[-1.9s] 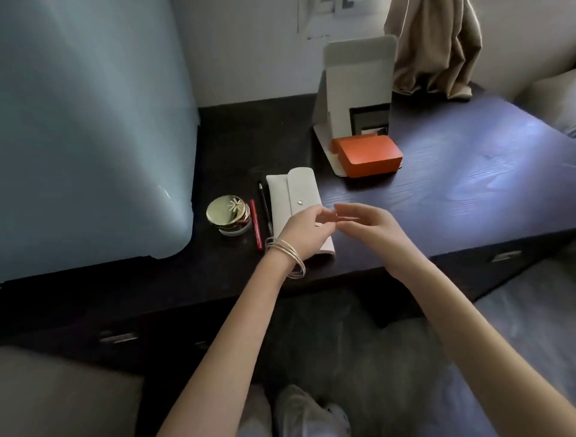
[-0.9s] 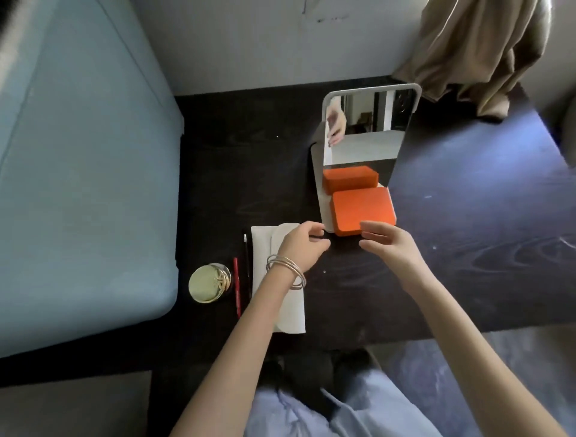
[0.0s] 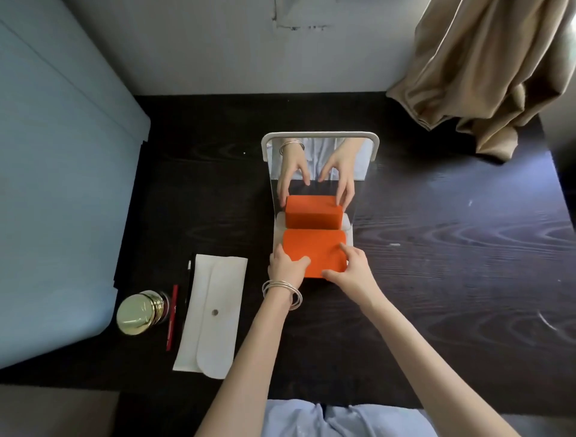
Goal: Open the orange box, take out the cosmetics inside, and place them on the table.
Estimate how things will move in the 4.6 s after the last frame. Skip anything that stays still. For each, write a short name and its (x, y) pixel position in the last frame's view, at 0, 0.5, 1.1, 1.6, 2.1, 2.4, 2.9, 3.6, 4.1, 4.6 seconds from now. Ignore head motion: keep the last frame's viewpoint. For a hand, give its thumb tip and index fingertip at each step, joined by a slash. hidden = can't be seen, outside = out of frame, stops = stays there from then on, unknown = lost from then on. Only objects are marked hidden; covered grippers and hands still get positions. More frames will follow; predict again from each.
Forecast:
orange tin box base: (314, 256) (302, 327) (306, 340) (304, 342) (302, 350) (301, 354) (297, 379) (305, 354) (294, 365) (294, 365)
orange tin lid: (314, 251) (303, 321) (313, 328) (313, 328) (312, 330) (311, 330) (304, 326) (368, 307) (371, 313) (371, 313)
rose-gold lipstick body: hidden hidden hidden hidden hidden hidden hidden (306, 341) (288, 316) (269, 287)
pale lavender lipstick cap: hidden hidden hidden hidden hidden hidden hidden (313, 322) (317, 320) (274, 297)
gold lipstick cap with ornate top: hidden hidden hidden hidden hidden hidden hidden (324, 329) (324, 329) (314, 323)
left hand: (310, 258)/(286, 245) (294, 328)/(270, 299) (297, 357)/(293, 290) (296, 351)/(288, 288) (294, 354)/(288, 289) (295, 354)/(288, 289) (291, 354)/(279, 288) (289, 312)/(298, 304) (318, 327)/(304, 312) (280, 297)/(272, 290)
right hand: (321, 272)/(341, 243) (308, 352)/(330, 307) (290, 352)/(291, 287) (292, 353)/(285, 286) (291, 355)/(286, 287) (292, 354)/(287, 288) (287, 350)/(294, 285) (377, 306)/(389, 286) (330, 332)/(328, 326) (321, 324)/(327, 313)

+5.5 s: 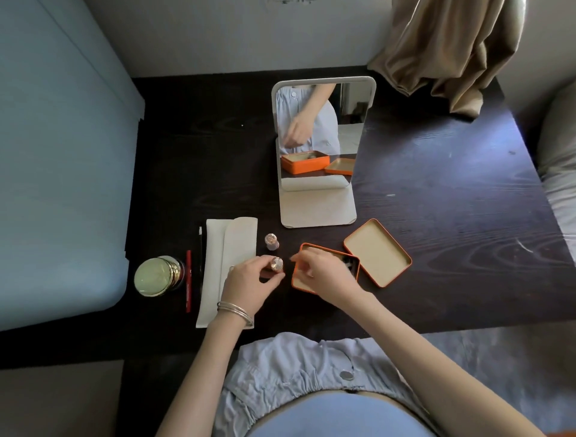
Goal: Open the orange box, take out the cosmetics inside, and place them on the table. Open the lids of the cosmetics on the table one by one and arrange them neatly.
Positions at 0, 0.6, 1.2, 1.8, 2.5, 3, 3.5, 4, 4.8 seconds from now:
orange tin box base: (326, 268) (326, 268) (326, 268) (326, 268) (326, 268) (334, 285) (333, 280) (343, 269) (242, 185)
orange tin lid: (378, 252) (378, 252) (378, 252) (373, 247) (382, 231) (335, 270) (334, 274) (344, 261) (239, 163)
black lipstick tube: (348, 266) (312, 274) (280, 280) (274, 306) stops
left hand: (282, 274)/(281, 263) (277, 282)/(274, 271) (291, 290)/(289, 278) (283, 313)/(287, 301) (272, 295)/(267, 297) (317, 262)/(299, 251) (302, 267)/(296, 261) (319, 249)/(314, 240) (235, 165)/(225, 165)
right hand: (297, 270)/(292, 258) (339, 284)/(336, 267) (290, 291)/(300, 283) (390, 257)/(387, 251) (418, 222)/(410, 228) (364, 249)/(359, 253) (358, 255)/(357, 253) (361, 255)/(361, 261) (293, 203)/(288, 198)

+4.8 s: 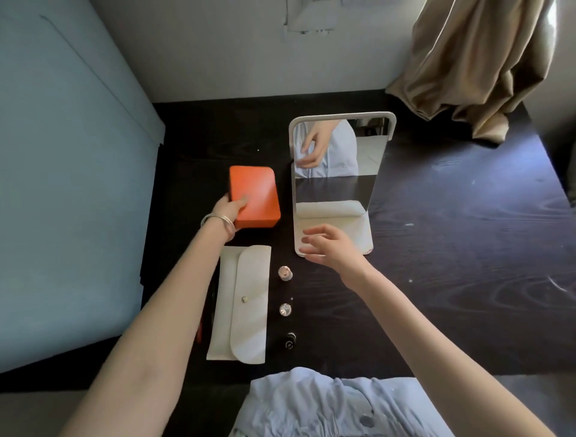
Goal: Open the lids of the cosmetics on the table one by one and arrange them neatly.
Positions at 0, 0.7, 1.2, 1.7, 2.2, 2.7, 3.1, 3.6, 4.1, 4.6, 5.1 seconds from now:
orange tin box base: (256, 214) (271, 201) (270, 205) stops
orange tin lid: (254, 192) (269, 183) stops
rose-gold lipstick body: (284, 271) (284, 271) (284, 271) (323, 280) (333, 299) (388, 309) (373, 303) (378, 290) (362, 289) (353, 291) (359, 298)
pale lavender lipstick cap: (286, 277) (286, 277) (286, 277) (307, 267) (323, 271) (301, 248) hidden hidden hidden hidden hidden
left hand: (250, 195)/(240, 193) (264, 193)/(249, 197) (274, 272)/(285, 248) (308, 265)/(305, 257) (330, 270)/(340, 278) (306, 254)/(299, 249) (326, 275)/(320, 262) (333, 294)/(317, 262) (369, 287)/(363, 275) (366, 286)/(355, 280) (371, 290)/(360, 284)
right hand: (308, 237)/(303, 232) (324, 258)/(315, 256) (314, 285)/(299, 279) (320, 278)/(312, 285) (326, 285)/(325, 306) (381, 320)/(370, 322) (365, 317)/(365, 308) (362, 303)/(363, 287) (359, 312)/(349, 280) (357, 294)/(335, 282) (356, 290)/(332, 282)

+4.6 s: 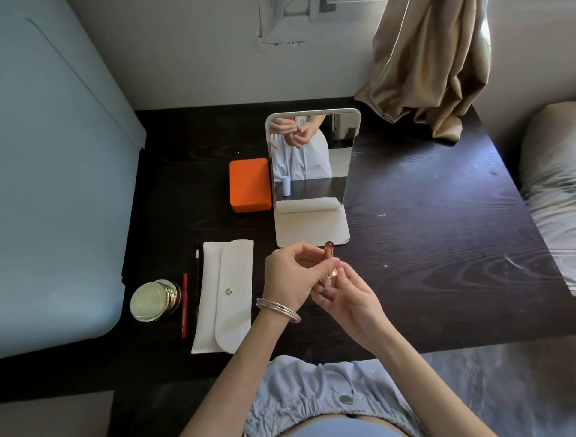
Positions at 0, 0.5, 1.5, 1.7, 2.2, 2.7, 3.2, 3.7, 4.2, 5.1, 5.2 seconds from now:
rose-gold lipstick body: (328, 264) (335, 273) (330, 268) (331, 270) (329, 268) (346, 247) (369, 222) (364, 220) stops
pale lavender lipstick cap: hidden hidden hidden hidden hidden hidden hidden hidden (304, 268) (360, 200) (364, 202)
left hand: (340, 259)/(330, 255) (345, 263)/(335, 259) (338, 256)/(329, 254) (336, 257)/(327, 254) (337, 256)/(328, 254) (357, 236)/(347, 235) (345, 245)/(335, 229) (320, 238)/(322, 230) (292, 247)/(303, 242) (316, 242)/(324, 241) (316, 242)/(325, 242)
right hand: (332, 266)/(313, 261) (333, 268)/(311, 264) (339, 268)/(319, 262) (341, 268)/(319, 265) (331, 271)/(321, 269) (343, 255)/(343, 244) (363, 225)/(369, 220) (358, 229)/(377, 217) (296, 279)/(296, 267) (361, 212)/(359, 201) (367, 216)/(362, 205)

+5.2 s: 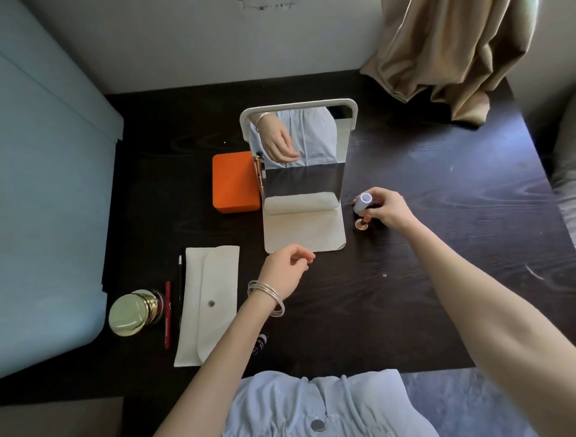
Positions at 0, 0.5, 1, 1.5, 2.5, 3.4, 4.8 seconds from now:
pale lavender lipstick cap: (363, 203) (383, 207) (392, 215) (383, 222) stops
gold lipstick cap with ornate top: hidden hidden hidden hidden hidden (247, 315) (276, 275)
left hand: (303, 256)/(313, 255) (294, 258)/(306, 258) (296, 260)/(306, 260) (295, 265)/(306, 265) (296, 265)/(309, 262) (255, 313)/(258, 296) (293, 271)/(296, 245)
right hand: (366, 218)/(361, 205) (378, 219)/(379, 207) (381, 227)/(394, 214) (375, 235)/(380, 224) (375, 236)/(393, 203) (267, 324)/(264, 301) (328, 300)/(323, 303)

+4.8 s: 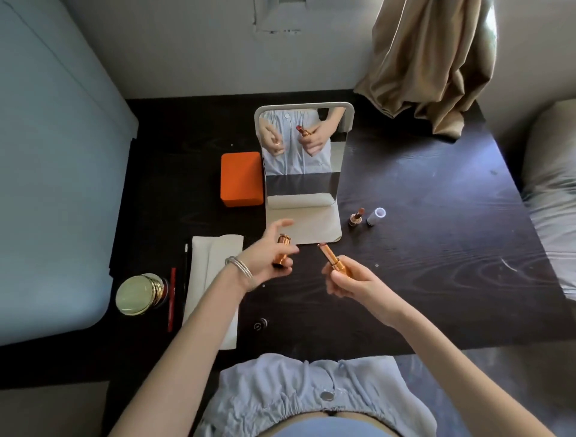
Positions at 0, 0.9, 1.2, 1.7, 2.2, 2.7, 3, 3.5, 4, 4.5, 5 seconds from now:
gold lipstick body with orange-red tip: (332, 259) (330, 255) (330, 262) (322, 259) (320, 258) (322, 262) (323, 263) (329, 264) (368, 239) (360, 233) (361, 235)
gold lipstick cap with ornate top: (283, 250) (293, 238) (290, 235) (282, 235) (282, 235) (285, 232) (287, 232) (296, 230) (289, 258) stops
left hand: (298, 248)/(300, 226) (334, 248)/(325, 247) (337, 247)/(322, 247) (330, 244)/(314, 246) (329, 248)/(314, 249) (331, 247)/(316, 249) (332, 246)/(318, 247) (336, 247)/(326, 247) (308, 273)/(312, 243) (315, 270)/(318, 250) (311, 271)/(315, 253)
right hand: (328, 273)/(324, 277) (328, 265)/(315, 272) (337, 252)/(322, 263) (328, 260)/(317, 259) (325, 257)/(311, 255) (324, 257)/(310, 264) (329, 268)/(316, 264) (336, 268)/(319, 264) (354, 246)/(359, 238) (350, 238)/(355, 233) (352, 240)/(356, 235)

